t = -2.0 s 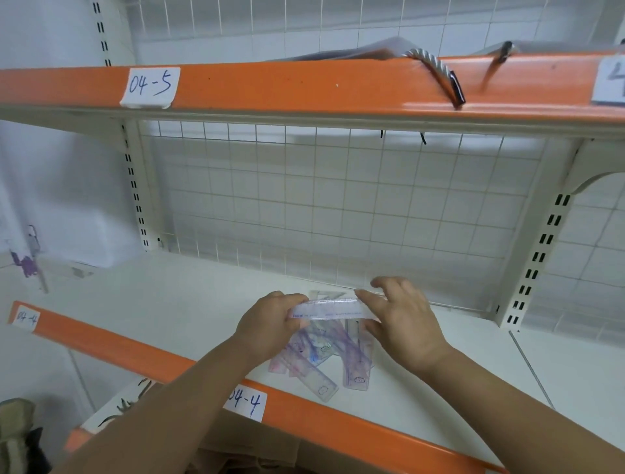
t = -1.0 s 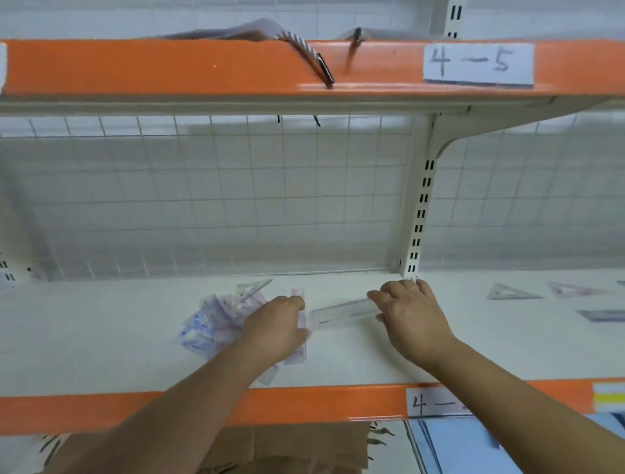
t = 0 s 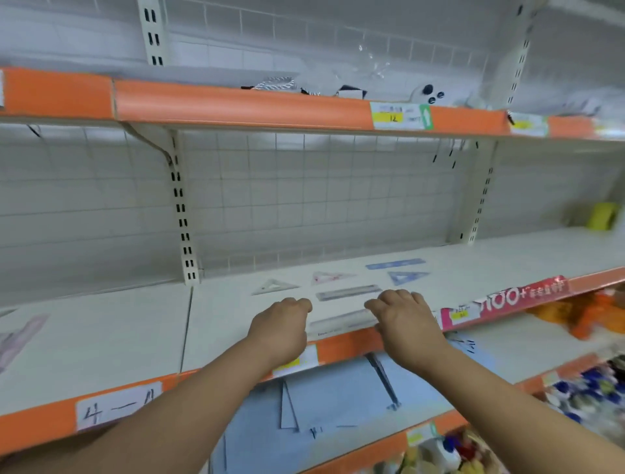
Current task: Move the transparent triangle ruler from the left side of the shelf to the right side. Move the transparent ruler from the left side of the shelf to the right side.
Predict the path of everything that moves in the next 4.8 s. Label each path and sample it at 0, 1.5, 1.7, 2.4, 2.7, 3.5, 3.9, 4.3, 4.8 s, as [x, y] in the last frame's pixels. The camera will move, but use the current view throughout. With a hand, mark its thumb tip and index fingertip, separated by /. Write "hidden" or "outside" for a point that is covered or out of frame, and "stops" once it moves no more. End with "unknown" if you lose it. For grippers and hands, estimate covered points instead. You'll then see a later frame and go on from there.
transparent straight ruler: [344, 322] [328, 309] [322, 310] [320, 313] [320, 312] [336, 299] [336, 299] hidden hidden
left hand: [292, 326]/[308, 306] [318, 286]/[320, 276] [314, 288]/[316, 280] [310, 291]/[312, 283] [308, 291]/[310, 283] [248, 327]/[244, 327] [103, 384]/[103, 383] outside outside
right hand: [385, 323]/[367, 301] [368, 284]/[354, 280] [363, 287]/[354, 285] [364, 287]/[355, 286] [359, 285]/[346, 279] [288, 309]/[284, 303] [168, 354]/[166, 342] [18, 414]/[24, 397] outside

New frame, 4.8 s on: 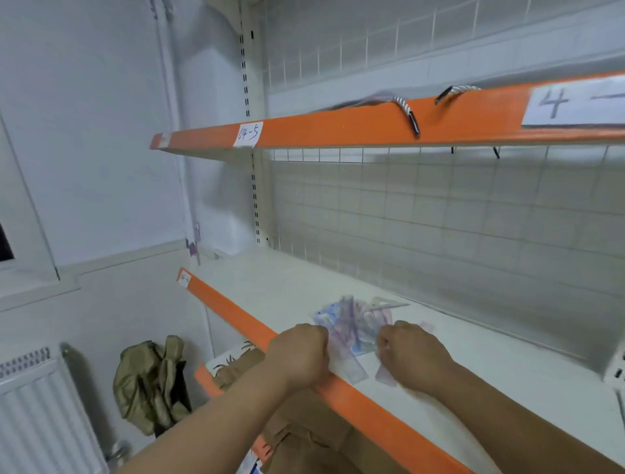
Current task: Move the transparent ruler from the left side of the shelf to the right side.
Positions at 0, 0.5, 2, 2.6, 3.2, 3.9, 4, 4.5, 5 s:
transparent triangle ruler: hidden hidden [352, 275] [354, 286] [362, 292] [392, 326] [391, 330] [436, 363] outside
left hand: [317, 345]/[319, 344] [320, 324]/[323, 323] [343, 255]/[353, 277] [340, 275]/[350, 277] [341, 280]/[351, 280] [340, 315]/[353, 306] [343, 319]/[354, 311] [372, 339]/[388, 333] [492, 437]/[527, 429]
right hand: [380, 346]/[381, 343] [366, 324]/[371, 318] [368, 270]/[362, 269] [361, 300]/[369, 282] [369, 320]/[377, 302] [398, 331]/[407, 320] [400, 336]/[410, 324] [444, 373]/[462, 356] outside

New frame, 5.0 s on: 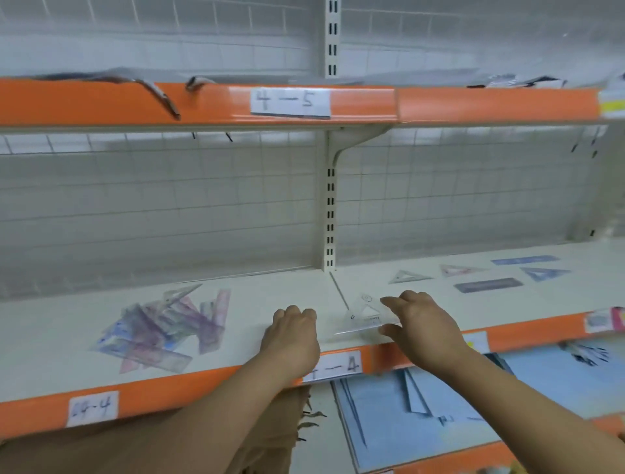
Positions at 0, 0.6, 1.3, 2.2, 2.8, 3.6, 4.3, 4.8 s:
transparent triangle ruler: [366, 316] [469, 320] [438, 282] [418, 270] [416, 272] [415, 269] [429, 270] hidden
left hand: [296, 330]/[308, 314] [395, 337]/[399, 320] [389, 287]/[392, 280] [379, 296]/[373, 289] [377, 296]/[370, 290] [374, 295]/[370, 296] [308, 328]/[301, 332] [179, 381]/[175, 386]
right hand: [374, 320]/[374, 292] [479, 326]/[469, 301] [448, 288]/[443, 274] [418, 280]/[415, 275] [414, 278]/[415, 275] [403, 271]/[400, 273] [339, 304]/[341, 307] [228, 348]/[235, 348]

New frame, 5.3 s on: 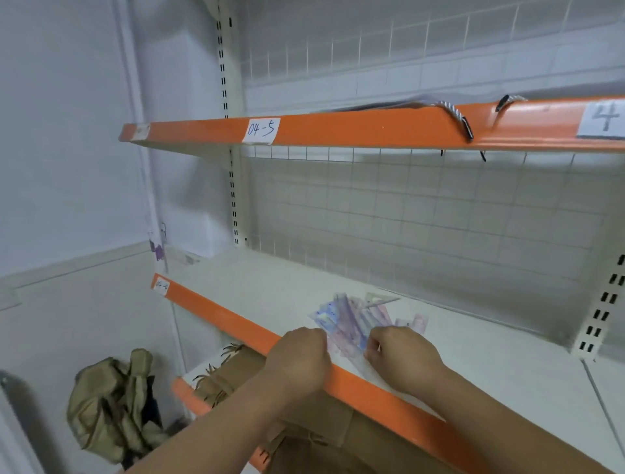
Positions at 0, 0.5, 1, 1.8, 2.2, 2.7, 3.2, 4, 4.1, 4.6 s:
transparent straight ruler: [350, 319] [350, 319] [348, 312] [349, 299] [351, 288] [345, 272] [337, 276] [360, 264] [354, 266] [348, 277]
left hand: [320, 345]/[318, 347] [317, 315]/[316, 320] [318, 308]/[319, 309] [337, 296]/[342, 280] [336, 294]/[336, 267] [329, 274]/[316, 254] [325, 261]/[329, 267] [329, 266]/[328, 273] [323, 266]/[323, 271] [324, 273]/[327, 276]
right hand: [364, 340]/[375, 358] [375, 314]/[373, 321] [356, 319]/[367, 321] [366, 296]/[357, 295] [375, 287]/[370, 284] [379, 285]/[376, 281] [361, 289]/[353, 289] [377, 264]/[375, 266] [386, 268]/[385, 267] [368, 294]/[364, 280]

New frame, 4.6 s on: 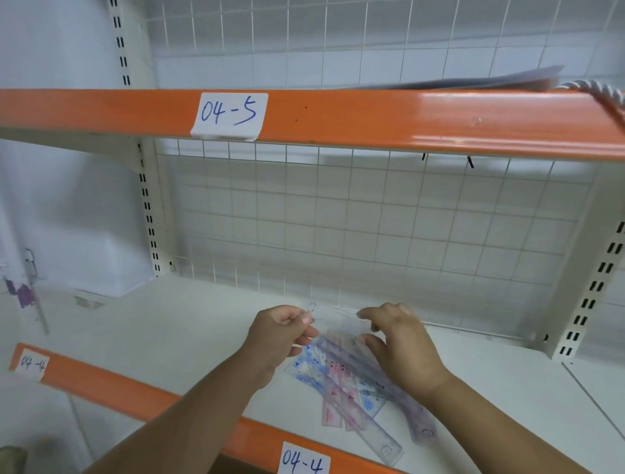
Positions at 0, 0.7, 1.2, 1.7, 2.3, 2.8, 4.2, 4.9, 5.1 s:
transparent straight ruler: [340, 319] [341, 319] [350, 298] [332, 328] [333, 327] [333, 335] [517, 406] outside outside
left hand: [308, 317]/[312, 320] [309, 318]/[314, 316] [339, 348]/[333, 326] [254, 366]/[276, 325] [309, 338]/[298, 294] [310, 342]/[308, 317] [477, 422]/[458, 361] outside outside
right hand: [366, 337]/[359, 319] [360, 344]/[360, 310] [351, 312]/[341, 308] [400, 291]/[379, 289] [356, 336]/[345, 310] [358, 347]/[348, 318] [564, 425]/[544, 381] outside outside

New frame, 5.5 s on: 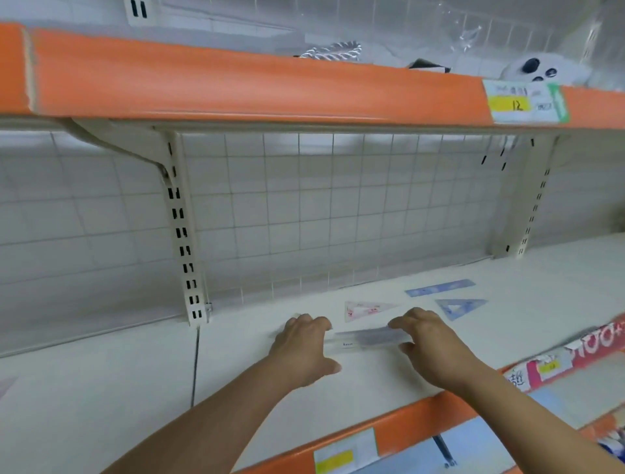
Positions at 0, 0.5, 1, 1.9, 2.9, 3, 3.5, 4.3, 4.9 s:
transparent straight ruler: [366, 341] [381, 318] [386, 331] [387, 331] [403, 329] [403, 329] hidden hidden hidden
left hand: [342, 363]/[333, 323] [359, 341]/[341, 314] [362, 354]/[335, 329] [362, 357]/[331, 332] [268, 397]/[246, 397] [224, 430]/[200, 429] outside outside outside
right hand: [402, 338]/[383, 317] [409, 316]/[388, 305] [402, 330]/[387, 324] [400, 327]/[385, 323] [302, 374]/[307, 375] [260, 400]/[266, 396] outside outside outside

